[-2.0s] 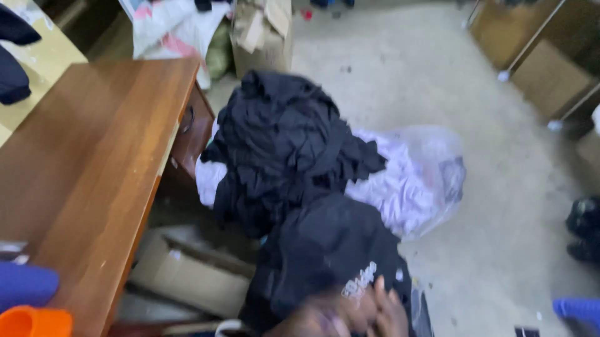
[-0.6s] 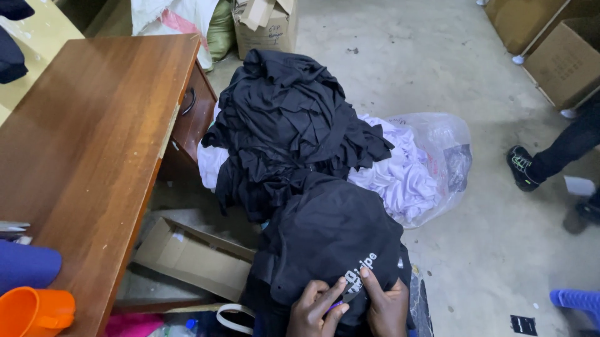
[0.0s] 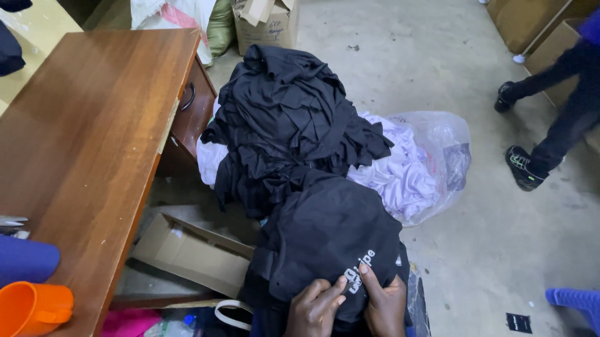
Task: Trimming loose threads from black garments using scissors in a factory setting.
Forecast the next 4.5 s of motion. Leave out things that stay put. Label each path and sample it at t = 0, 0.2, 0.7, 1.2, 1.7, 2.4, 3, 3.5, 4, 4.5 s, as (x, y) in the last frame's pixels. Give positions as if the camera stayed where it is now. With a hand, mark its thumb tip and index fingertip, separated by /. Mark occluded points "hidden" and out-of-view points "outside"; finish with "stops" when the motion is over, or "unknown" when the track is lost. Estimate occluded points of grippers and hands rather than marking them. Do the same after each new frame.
purple thread snips: (337, 298) (338, 296) (339, 292) (335, 297) (337, 297) (340, 297) (337, 296) (334, 294) (295, 254) (330, 290)
left hand: (339, 295)/(344, 279) (340, 296)/(339, 279) (341, 292)/(340, 276) (339, 297)/(339, 277) (343, 298)/(343, 277) (342, 292)/(347, 278) (343, 288)/(344, 275) (346, 299)/(347, 274) (305, 257)/(299, 236) (343, 287)/(339, 258)
right hand: (363, 265)/(362, 259) (361, 264)/(362, 256) (363, 266)/(364, 258) (371, 272)/(357, 259) (370, 272)/(363, 258) (367, 274)/(357, 273) (364, 274)/(369, 296) (364, 272)/(355, 273) (370, 267)/(363, 271) (357, 272)/(358, 256)

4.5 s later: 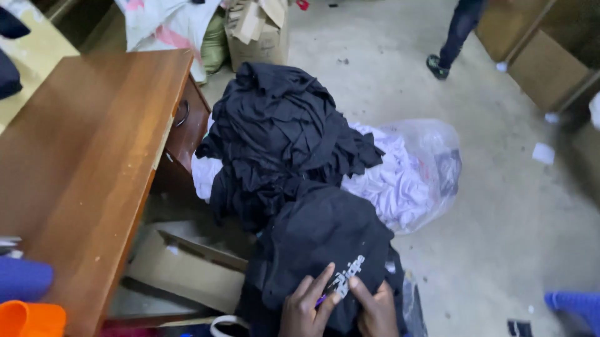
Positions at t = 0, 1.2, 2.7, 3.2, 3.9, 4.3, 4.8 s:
purple thread snips: (324, 297) (332, 295) (334, 296) (320, 279) (322, 272) (321, 276) (319, 278)
left hand: (337, 294)/(332, 265) (334, 299)/(332, 276) (332, 296)/(335, 278) (331, 293)/(338, 274) (321, 279)/(340, 267) (325, 279)/(339, 277) (330, 283)/(335, 273)
right hand: (351, 278)/(351, 263) (353, 279)/(354, 262) (350, 280)/(349, 268) (363, 271)/(356, 254) (360, 274)/(354, 258) (355, 281)/(349, 261) (355, 285)/(352, 266)

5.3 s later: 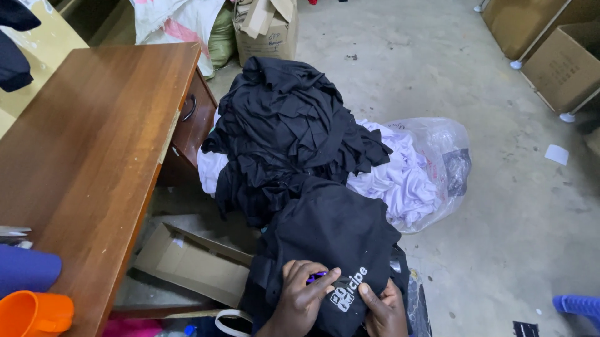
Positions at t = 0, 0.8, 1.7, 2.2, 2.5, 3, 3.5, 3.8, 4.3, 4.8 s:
purple thread snips: (322, 275) (322, 275) (321, 278) (329, 305) (329, 307) (330, 309) (338, 299) (339, 298) (339, 287) (329, 278)
left hand: (331, 282)/(338, 270) (329, 277)/(340, 272) (332, 279)/(339, 274) (338, 302)/(333, 284) (340, 301)/(333, 285) (343, 303)/(337, 285) (343, 299)/(338, 286) (344, 300)/(336, 284) (338, 294)/(345, 281) (340, 287)/(346, 272)

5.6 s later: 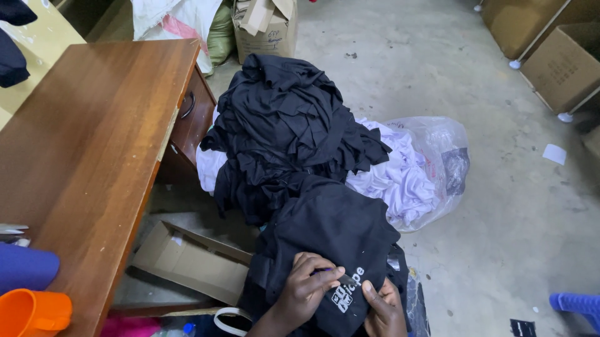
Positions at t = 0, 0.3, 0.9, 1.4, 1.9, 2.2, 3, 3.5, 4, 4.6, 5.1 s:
black garment with white lettering: (331, 247) (331, 248) (331, 248) (330, 248) (332, 247) (329, 245) (326, 273) (341, 263) (332, 253) (333, 250) (329, 260)
purple thread snips: (329, 272) (331, 273) (328, 267) (328, 269) (333, 269) (297, 254) (253, 255) (257, 258) (260, 261) (286, 282) (303, 288)
left hand: (339, 278)/(343, 269) (337, 277)/(344, 270) (334, 275)/(343, 264) (335, 272)/(342, 266) (338, 270)/(343, 261) (320, 281)/(307, 233) (275, 242)/(255, 262) (291, 239)/(302, 228) (276, 257)/(278, 254) (301, 289)/(298, 274) (346, 314)/(367, 304)
right hand: (364, 279)/(355, 260) (364, 281)/(355, 262) (363, 285)/(359, 270) (359, 286)/(354, 267) (365, 282)/(360, 264) (366, 254)/(390, 197) (371, 280)/(361, 253) (386, 276)/(378, 260) (368, 195)/(366, 177) (357, 254)/(358, 241) (374, 274)/(368, 269)

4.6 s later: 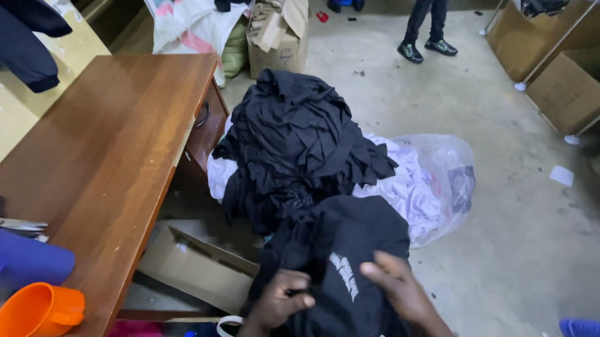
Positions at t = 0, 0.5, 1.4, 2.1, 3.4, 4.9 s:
purple thread snips: (295, 292) (312, 298) (344, 310) (351, 309) stops
left hand: (310, 300)/(307, 285) (354, 326)/(375, 317) (356, 312)/(349, 283) (363, 315)/(354, 292) (359, 315)/(352, 297) (354, 315)/(348, 298)
right hand: (365, 267)/(367, 255) (382, 290)/(375, 285) (367, 271)/(368, 267) (364, 268)/(361, 266) (367, 268)/(378, 290) (368, 265)/(379, 289)

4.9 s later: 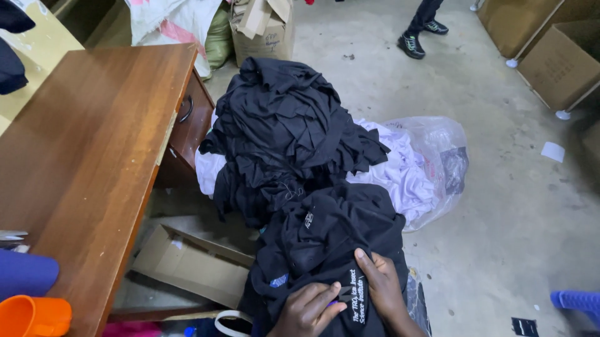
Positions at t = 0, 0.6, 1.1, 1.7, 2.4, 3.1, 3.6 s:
purple thread snips: (338, 300) (339, 295) (324, 291) (333, 312) (335, 304) (339, 307) (340, 306)
left hand: (344, 303)/(337, 286) (343, 299)/(337, 283) (335, 292)/(329, 274) (344, 311)/(336, 295) (342, 305)/(335, 291) (350, 306)/(342, 289) (352, 305)/(344, 290)
right hand: (357, 251)/(369, 274) (355, 253)/(370, 275) (354, 285)/(353, 260) (355, 260)/(379, 276) (357, 261)/(379, 278) (361, 263)/(372, 281) (356, 264)/(368, 281)

